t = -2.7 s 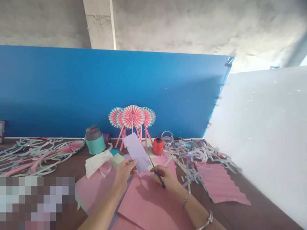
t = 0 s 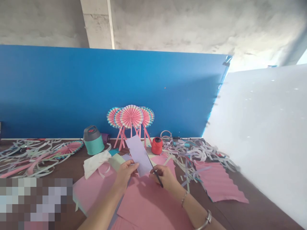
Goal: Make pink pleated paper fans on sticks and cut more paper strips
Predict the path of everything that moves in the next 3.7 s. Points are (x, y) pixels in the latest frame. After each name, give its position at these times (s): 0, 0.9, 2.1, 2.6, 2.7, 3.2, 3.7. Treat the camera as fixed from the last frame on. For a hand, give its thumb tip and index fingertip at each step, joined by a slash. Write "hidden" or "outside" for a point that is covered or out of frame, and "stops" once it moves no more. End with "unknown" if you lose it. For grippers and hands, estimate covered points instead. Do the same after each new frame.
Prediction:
lavender paper sheet: (139, 155) (144, 159) (147, 163) (148, 164) (148, 164) (149, 166) (151, 169)
left hand: (139, 163)/(140, 164) (144, 166)/(144, 168) (147, 171)/(146, 171) (148, 172)/(147, 172) (148, 172)/(147, 172) (150, 174)/(149, 176) (151, 177)/(150, 178)
right hand: (148, 176)/(151, 175) (154, 178)/(152, 172) (154, 173)/(152, 170) unknown

